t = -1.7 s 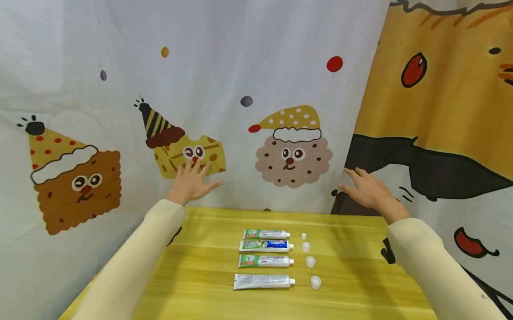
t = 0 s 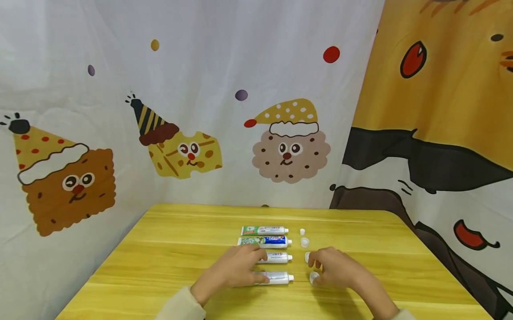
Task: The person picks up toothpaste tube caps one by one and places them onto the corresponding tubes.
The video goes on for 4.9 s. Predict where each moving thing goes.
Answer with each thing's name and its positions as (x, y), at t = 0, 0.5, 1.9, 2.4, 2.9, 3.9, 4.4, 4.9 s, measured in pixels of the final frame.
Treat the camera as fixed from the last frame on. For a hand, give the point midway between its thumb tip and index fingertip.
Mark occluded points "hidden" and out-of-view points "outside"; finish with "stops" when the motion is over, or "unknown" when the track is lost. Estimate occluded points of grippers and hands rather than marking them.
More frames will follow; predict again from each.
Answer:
silver-white toothpaste tube: (263, 278) (265, 278) (274, 252) (272, 252) stops
white toothpaste cap: (313, 277) (314, 277) (315, 236) (313, 230) (304, 233) (301, 238) stops
left hand: (269, 272) (268, 285) (281, 255) stops
right hand: (313, 279) (312, 283) (311, 239) (311, 232) (307, 237) (303, 241) (302, 237) (302, 243)

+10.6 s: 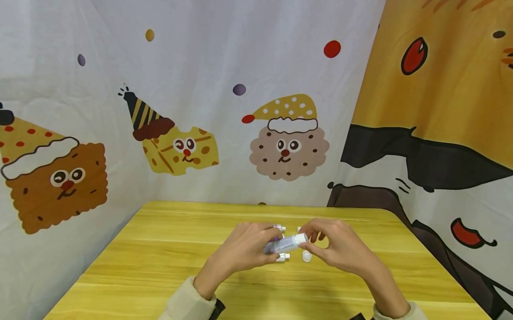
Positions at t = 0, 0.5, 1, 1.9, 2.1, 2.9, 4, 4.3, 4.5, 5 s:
silver-white toothpaste tube: (269, 248) (270, 250) (266, 260) (263, 280) (264, 281) (258, 279) stops
white toothpaste cap: (302, 239) (302, 246) (298, 256) hidden hidden (290, 280) stops
green and white toothpaste tube: (281, 258) (281, 258) (281, 258) (281, 258) (281, 258) (281, 258) (273, 249) (275, 239) stops
white toothpaste cap: (307, 256) (307, 256) (307, 256) (307, 256) (307, 256) (307, 256) (309, 249) (313, 233) (314, 229) (310, 229)
left hand: (281, 251) (281, 253) (268, 267) (260, 283) (259, 282) (276, 251) (271, 257) (278, 245) (282, 243) (283, 244)
right hand: (302, 243) (289, 252) (283, 263) (279, 282) (279, 282) (301, 248) (309, 251) (311, 237) (311, 232) (308, 232)

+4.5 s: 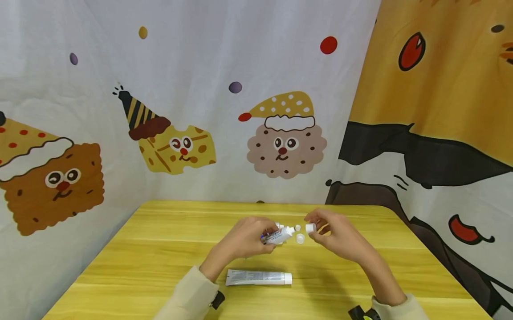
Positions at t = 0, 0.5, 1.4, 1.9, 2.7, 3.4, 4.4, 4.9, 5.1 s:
white toothpaste cap: (310, 228) (307, 228) (297, 230) stops
right hand: (309, 230) (305, 230) (299, 232) (297, 232) (302, 221) (300, 233) (302, 233) (304, 229) (302, 233)

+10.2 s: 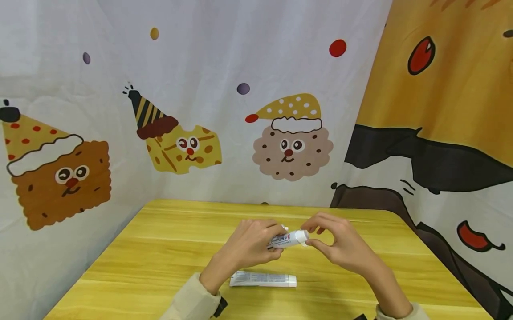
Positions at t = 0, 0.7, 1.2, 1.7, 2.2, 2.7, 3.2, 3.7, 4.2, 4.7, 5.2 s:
green and white toothpaste tube: (273, 242) (274, 243) (276, 242) (278, 241) (276, 239) (270, 244) (265, 254) stops
white toothpaste cap: (303, 236) (304, 238) (307, 237) (310, 232) (309, 235) (300, 243) (292, 253) (293, 256) stops
left hand: (285, 244) (286, 244) (288, 245) (283, 244) (278, 243) (270, 249) (266, 258) (266, 258) (273, 237) (270, 244) (272, 243)
right hand: (306, 238) (302, 242) (296, 243) (300, 238) (300, 240) (290, 247) (286, 256) (286, 259) (301, 235) (302, 240) (303, 241)

